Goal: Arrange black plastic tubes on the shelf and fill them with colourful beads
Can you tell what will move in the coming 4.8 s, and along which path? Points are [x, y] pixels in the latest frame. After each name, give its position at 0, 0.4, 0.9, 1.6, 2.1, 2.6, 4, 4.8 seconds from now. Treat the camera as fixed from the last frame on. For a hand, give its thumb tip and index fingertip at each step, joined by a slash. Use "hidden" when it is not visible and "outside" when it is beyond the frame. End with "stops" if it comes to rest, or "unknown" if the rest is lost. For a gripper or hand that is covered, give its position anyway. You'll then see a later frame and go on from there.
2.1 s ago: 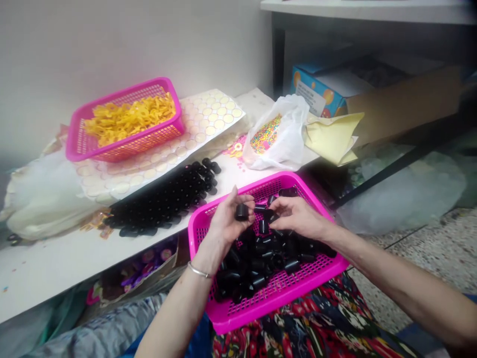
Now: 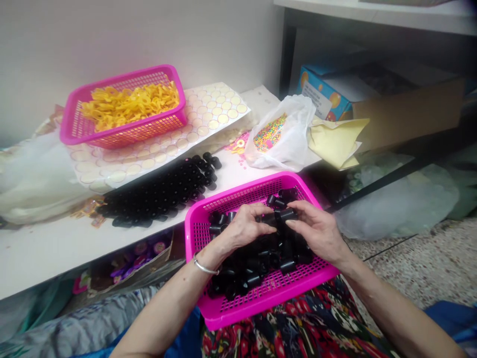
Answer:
black plastic tube: [287, 216] [275, 213] [230, 168] [215, 171] [215, 171] [215, 171] [215, 171] hidden
black plastic tube: hidden hidden hidden hidden [216, 221] [230, 224] [238, 216] hidden
black plastic tube: hidden hidden hidden hidden [237, 218] [242, 204] [247, 210] [214, 149]
left hand: [276, 231]/[280, 218] [279, 225]/[278, 207] [229, 203]/[225, 191] [220, 208]/[217, 205] [232, 223]/[225, 215] [245, 234]/[237, 216] [246, 225]/[237, 208] [219, 154]/[218, 152]
right hand: [289, 222]/[286, 208] [278, 227]/[274, 204] [231, 174]/[228, 170] [243, 197]/[245, 202] [241, 225]/[240, 220] [244, 210]/[242, 196] [245, 218]/[247, 205] [260, 202]/[259, 210]

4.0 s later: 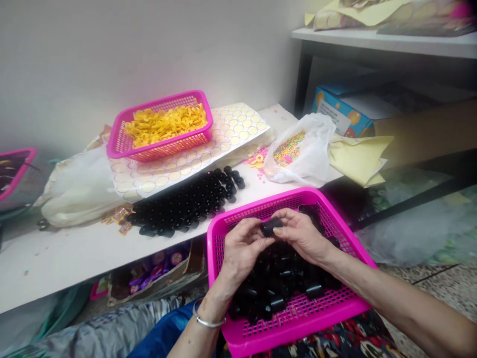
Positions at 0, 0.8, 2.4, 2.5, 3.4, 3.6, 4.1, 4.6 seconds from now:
black plastic tube: [274, 225] [238, 162] hidden hidden hidden hidden hidden hidden
black plastic tube: hidden hidden [325, 229] [337, 238] [368, 265] [389, 265] [376, 264] [382, 264]
left hand: [273, 241]/[264, 222] [242, 167]/[241, 165] unknown
right hand: [274, 233]/[273, 219] [288, 217]/[286, 225] [320, 237]/[313, 225] [334, 247]/[327, 230] [364, 277]/[359, 254] [386, 274]/[380, 254] [370, 276]/[362, 253] [377, 275]/[374, 255]

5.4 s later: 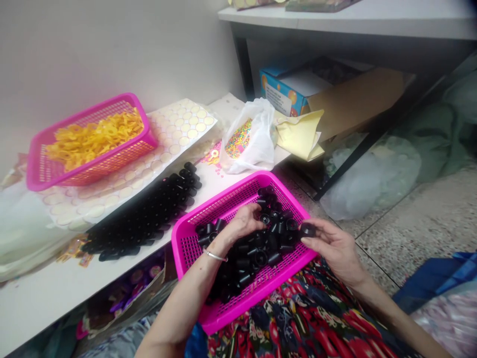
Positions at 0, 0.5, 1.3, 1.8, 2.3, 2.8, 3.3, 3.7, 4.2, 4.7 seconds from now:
black plastic tube: [308, 231] [297, 229] [274, 220] [267, 224] [218, 183] [202, 164] hidden hidden hidden hidden
black plastic tube: [258, 214] [256, 212] [254, 221] [259, 227] hidden hidden hidden hidden hidden hidden
left hand: [265, 225]/[265, 216] [257, 219]/[258, 212] [265, 232]/[267, 217] [273, 237]/[276, 224] [229, 187]/[226, 181] [205, 169]/[203, 164] [197, 170]/[196, 167] [230, 230]/[237, 228] [234, 218]/[236, 206] [245, 222]/[248, 209]
right hand: [304, 241]/[304, 224] [294, 238]/[289, 223] [273, 225]/[266, 217] [266, 232]/[262, 208] [269, 218]/[266, 200] [268, 218]/[266, 220] [256, 219]/[254, 221] [254, 221]/[248, 210] [258, 218]/[261, 198] [259, 219]/[262, 202]

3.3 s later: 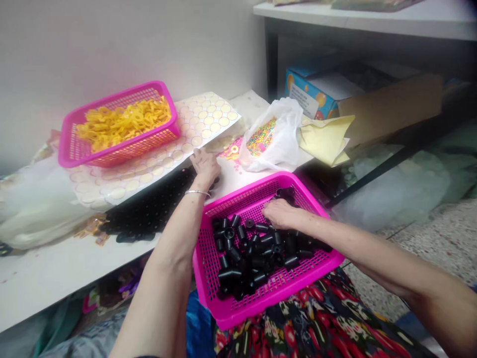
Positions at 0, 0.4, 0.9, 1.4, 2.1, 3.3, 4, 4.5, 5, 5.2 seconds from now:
black plastic tube: hidden [276, 210] [287, 208] [292, 210] [256, 191] hidden [199, 163] [199, 163] hidden hidden
black plastic tube: hidden hidden [259, 211] [268, 214] [250, 195] hidden hidden hidden hidden hidden
left hand: [216, 164]/[215, 160] [247, 227]/[254, 226] [260, 216]/[261, 203] [272, 220]/[273, 208] [250, 203]/[254, 197] [224, 197]/[222, 199] [224, 198]/[221, 202] [223, 197]/[222, 201] [228, 211]/[231, 215] [235, 220]/[236, 225]
right hand: [272, 219]/[270, 220] [275, 221]/[269, 209] [287, 218]/[289, 198] [287, 220]/[291, 202] [254, 198]/[247, 188] unknown

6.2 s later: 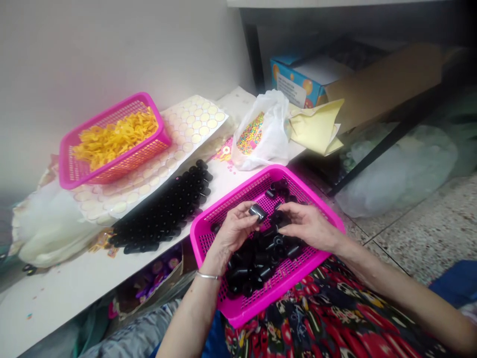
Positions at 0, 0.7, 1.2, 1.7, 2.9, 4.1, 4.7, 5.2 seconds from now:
black plastic tube: [281, 219] [311, 218] [296, 208] [294, 209] [214, 183] hidden hidden hidden
black plastic tube: hidden hidden hidden hidden hidden [275, 214] [269, 215] [266, 222]
black plastic tube: hidden hidden hidden hidden hidden [258, 231] [253, 222] [258, 219]
left hand: [259, 218]/[256, 206] [284, 213]/[286, 209] [276, 191]/[276, 189] [281, 203]/[274, 194] [217, 186]/[215, 182] [264, 241]/[265, 233] [260, 230]/[259, 218] [259, 216]/[261, 206]
right hand: [281, 230]/[274, 216] [308, 227]/[304, 210] [296, 219]/[293, 198] [295, 220]/[288, 203] [288, 212]/[285, 209] [276, 208]/[273, 207] [274, 221]/[273, 207] [263, 229]/[261, 216]

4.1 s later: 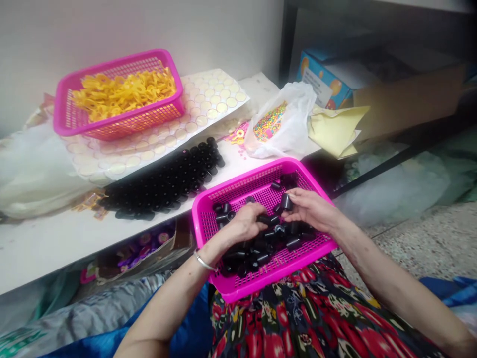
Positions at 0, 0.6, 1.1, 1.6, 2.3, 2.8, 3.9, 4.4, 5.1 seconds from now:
black plastic tube: [287, 202] [284, 201] [279, 207] [223, 171] [219, 174] stops
black plastic tube: [263, 218] [265, 206] [269, 203] hidden hidden hidden hidden hidden hidden
black plastic tube: hidden hidden hidden hidden [281, 189] [300, 204] [300, 211] [302, 213] [296, 214]
black plastic tube: hidden hidden hidden hidden hidden [275, 218] [277, 217] [269, 205] [277, 208]
left hand: [268, 228]/[270, 221] [273, 214]/[271, 203] [273, 200]/[274, 192] [226, 177]/[228, 176] [252, 214]/[253, 218] [270, 224]/[276, 222] [284, 230]/[282, 216] [275, 209]/[274, 198] [278, 205]/[279, 201]
right hand: [288, 197]/[284, 196] [288, 207]/[287, 195] [275, 213]/[273, 202] [291, 212]/[285, 215] [279, 198]/[272, 190] [304, 207]/[301, 198] [303, 216]/[301, 203] [304, 218]/[302, 207] [295, 223]/[298, 209]

